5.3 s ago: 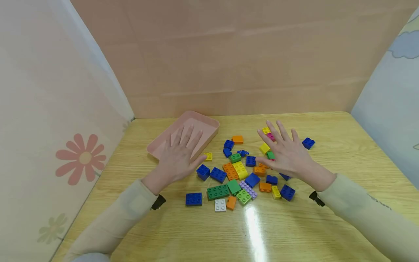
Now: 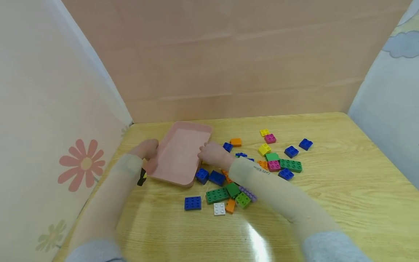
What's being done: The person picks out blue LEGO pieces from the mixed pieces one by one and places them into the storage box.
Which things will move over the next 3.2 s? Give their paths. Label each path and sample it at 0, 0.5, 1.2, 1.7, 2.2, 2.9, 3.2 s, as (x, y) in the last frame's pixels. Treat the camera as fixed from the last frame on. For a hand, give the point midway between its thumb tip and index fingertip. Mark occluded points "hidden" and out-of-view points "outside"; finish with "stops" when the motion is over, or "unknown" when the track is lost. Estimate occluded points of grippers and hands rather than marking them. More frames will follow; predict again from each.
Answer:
pink plastic storage tray: (179, 154) (182, 155) (182, 158) (184, 157) (185, 156) stops
left hand: (157, 153) (158, 160) (159, 170) (163, 164) (169, 158) stops
right hand: (207, 158) (213, 158) (211, 156) (214, 157) (216, 157) (218, 160) (214, 157)

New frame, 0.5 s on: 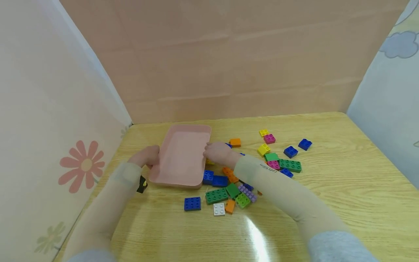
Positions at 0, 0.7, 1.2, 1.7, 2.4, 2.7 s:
left hand: (158, 161) (158, 170) (163, 165) (169, 159) stops

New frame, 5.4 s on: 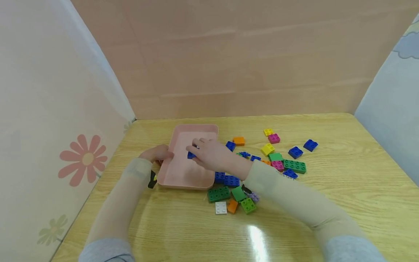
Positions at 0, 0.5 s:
blue six-stud brick: (193, 153) (206, 133)
right hand: (192, 157) (206, 134)

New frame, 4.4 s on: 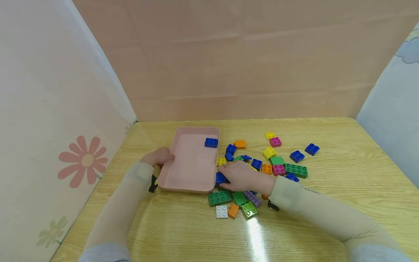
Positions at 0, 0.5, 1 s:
tall blue square brick: (221, 178) (223, 173) (222, 153)
right hand: (223, 182) (225, 175) (225, 155)

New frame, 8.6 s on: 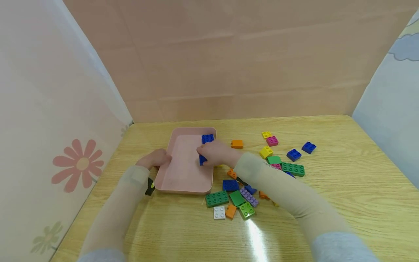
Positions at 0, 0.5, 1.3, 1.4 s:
right hand: (205, 161) (209, 160) (209, 155) (208, 154)

